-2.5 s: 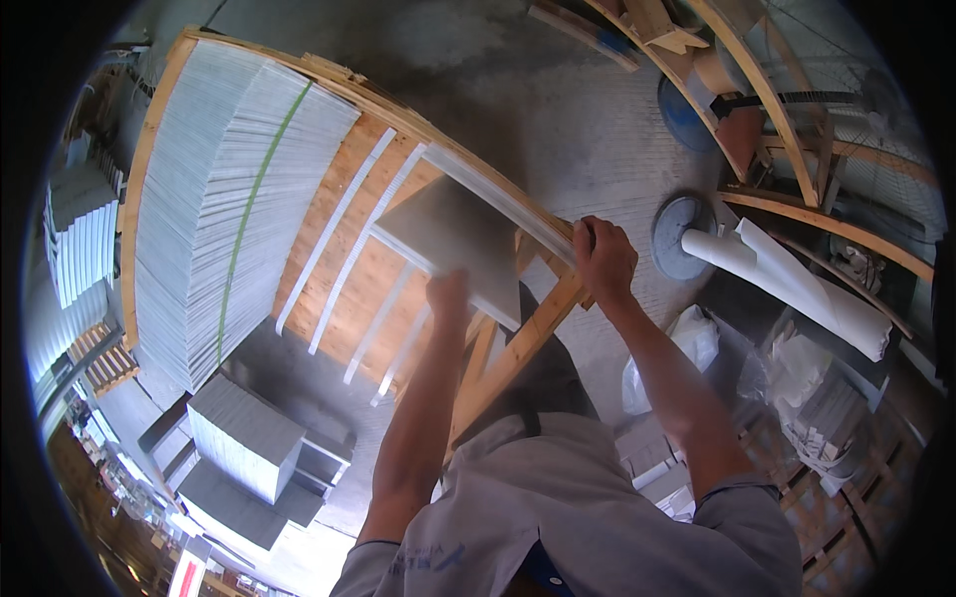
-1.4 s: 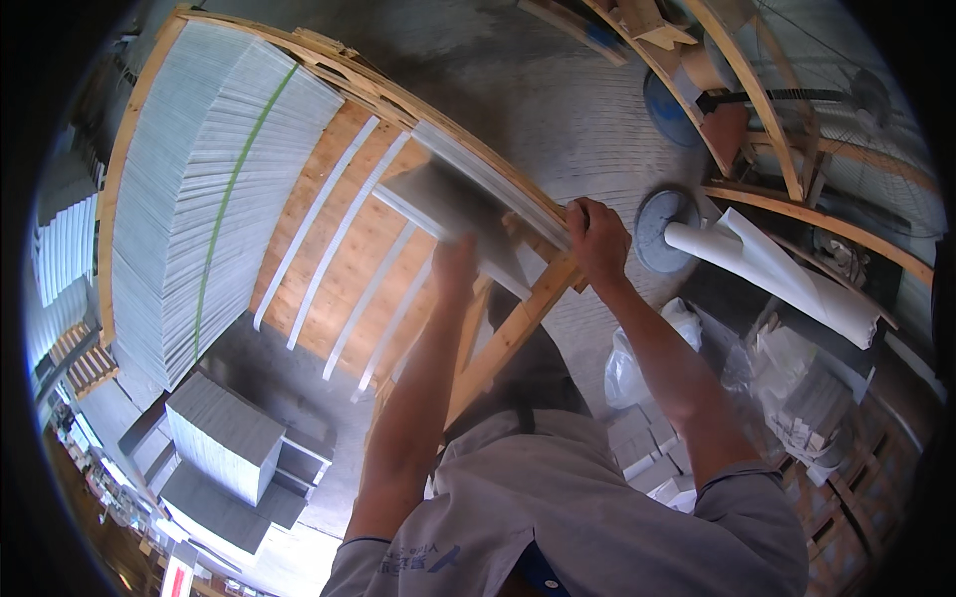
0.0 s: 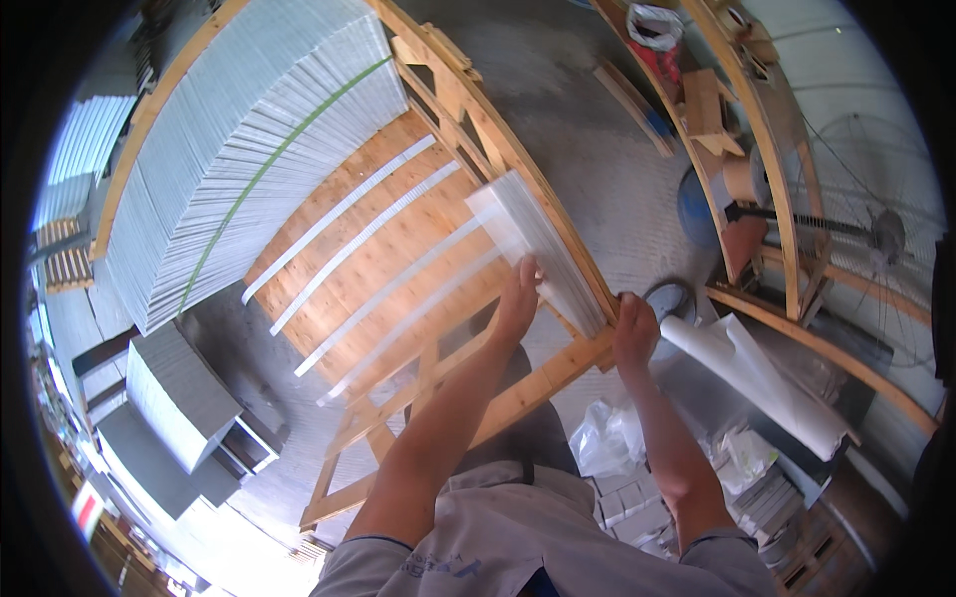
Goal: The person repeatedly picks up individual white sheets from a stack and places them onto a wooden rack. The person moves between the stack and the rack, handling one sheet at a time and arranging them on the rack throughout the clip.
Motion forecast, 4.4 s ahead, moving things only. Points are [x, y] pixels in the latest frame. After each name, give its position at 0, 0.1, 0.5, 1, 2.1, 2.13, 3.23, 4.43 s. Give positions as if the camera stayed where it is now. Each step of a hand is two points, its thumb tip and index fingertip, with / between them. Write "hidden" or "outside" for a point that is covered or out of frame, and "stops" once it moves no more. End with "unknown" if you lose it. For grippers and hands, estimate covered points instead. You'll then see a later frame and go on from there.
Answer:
white marble slab: [526, 266] [523, 260] [520, 249] stops
left hand: [528, 261]/[536, 264] [514, 266]/[524, 266] [471, 231]/[472, 235] [470, 200]/[478, 198] [423, 320]/[427, 317] [415, 324]/[420, 323] [316, 506]/[308, 501] [358, 536]/[362, 529]
right hand: [628, 299]/[623, 298] [629, 303]/[624, 301] [641, 316]/[633, 312] [637, 317]/[632, 320] [639, 297]/[636, 301] [638, 295]/[637, 300] [629, 261]/[632, 266] [341, 453]/[361, 447]

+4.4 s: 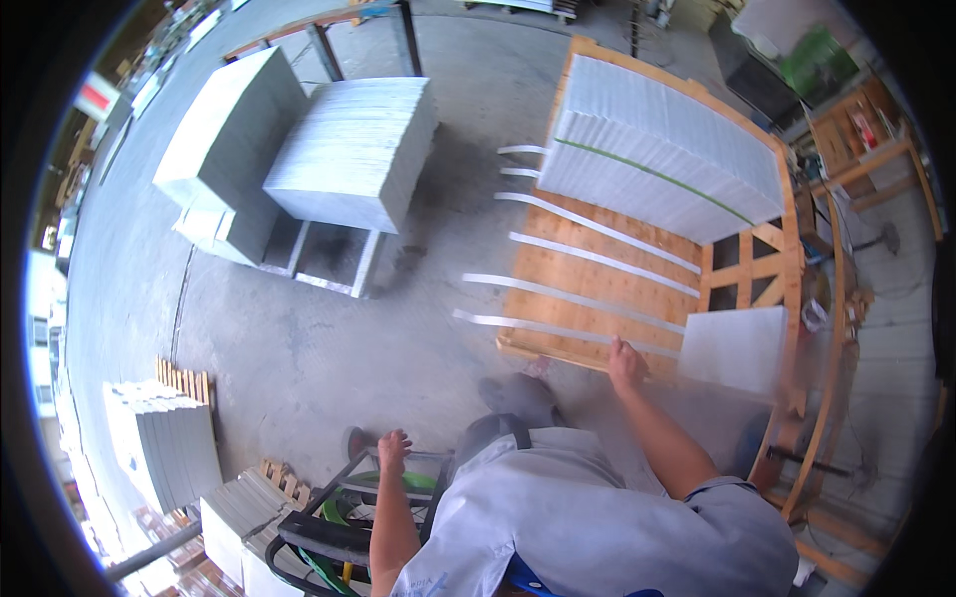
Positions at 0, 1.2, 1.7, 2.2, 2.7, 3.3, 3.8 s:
left hand: [400, 430]/[403, 430] [312, 239]/[317, 231] [275, 233]/[270, 214] [298, 201]/[295, 189] [352, 199]/[357, 189] [348, 222]/[348, 219] [298, 212]/[301, 227]
right hand: [617, 339]/[620, 352] [356, 148]/[308, 164] [245, 184]/[265, 158] [244, 185]/[294, 133] [347, 141]/[368, 141] [397, 179]/[403, 196] [385, 219]/[407, 224]

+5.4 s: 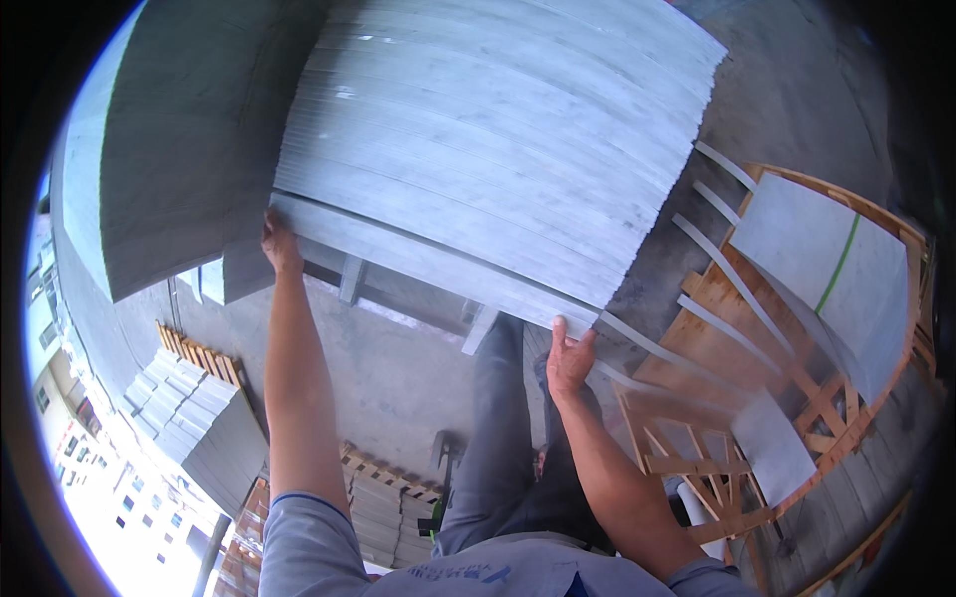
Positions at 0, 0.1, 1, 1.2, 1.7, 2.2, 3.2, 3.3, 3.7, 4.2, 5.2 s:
white marble slab: [430, 264] [431, 269] [432, 265] [430, 265] [428, 266] [427, 268] [446, 280] [449, 285] [468, 299] [462, 301] [543, 399]
left hand: [268, 219]/[269, 216] [275, 226]/[265, 213] [266, 212]/[270, 207] [263, 211]/[267, 208] [265, 209]/[267, 206] [263, 209]/[274, 210] [285, 230]/[274, 234] [287, 239]/[274, 240] [315, 264]/[289, 267] [321, 256]/[329, 245] [405, 445]/[406, 400]
right hand: [558, 321]/[575, 333] [550, 320]/[567, 331] [558, 316]/[576, 328] [558, 317]/[577, 328] [562, 312]/[581, 328] [564, 314]/[581, 323] [553, 327]/[529, 326] [521, 326]/[496, 329] [492, 287]/[481, 284] [493, 295]/[486, 289] [583, 393]/[573, 381]

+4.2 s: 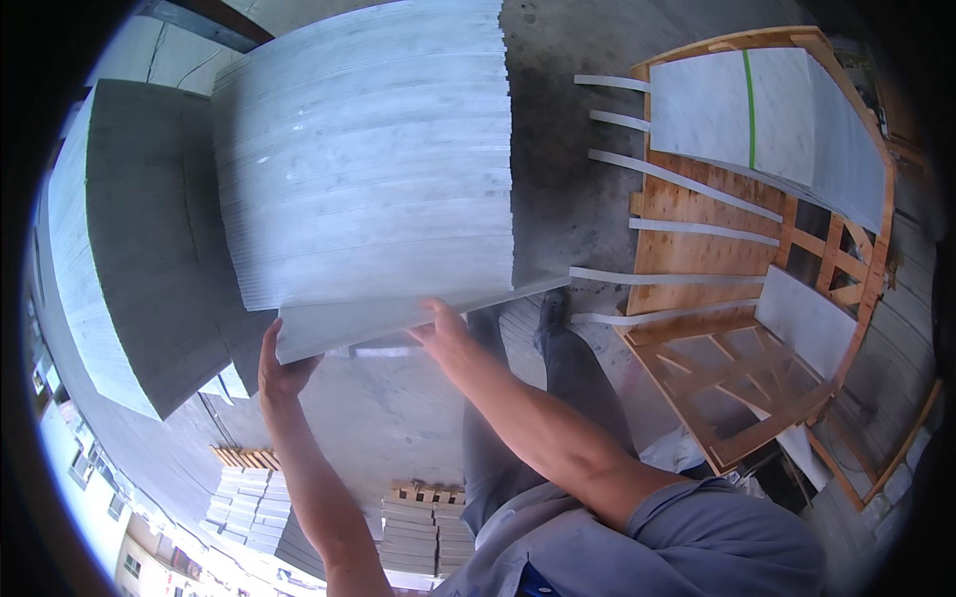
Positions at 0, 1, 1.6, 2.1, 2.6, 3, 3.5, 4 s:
white marble slab: [396, 316] [450, 360] [572, 401] [637, 375] [684, 321] [688, 284] [738, 312] [716, 287]
left hand: [285, 329]/[292, 319] [345, 424]/[354, 399] [450, 484]/[463, 453] [576, 448]/[568, 412] [668, 347]/[655, 323] [691, 296]/[674, 280] [743, 297]/[734, 294] [731, 284]/[726, 276]
right hand: [423, 302]/[421, 299] [516, 347]/[509, 341] [602, 410]/[599, 397] [640, 380]/[627, 367] [685, 337]/[670, 330] [685, 303]/[675, 300] [715, 373]/[706, 362] [656, 493]/[654, 482]

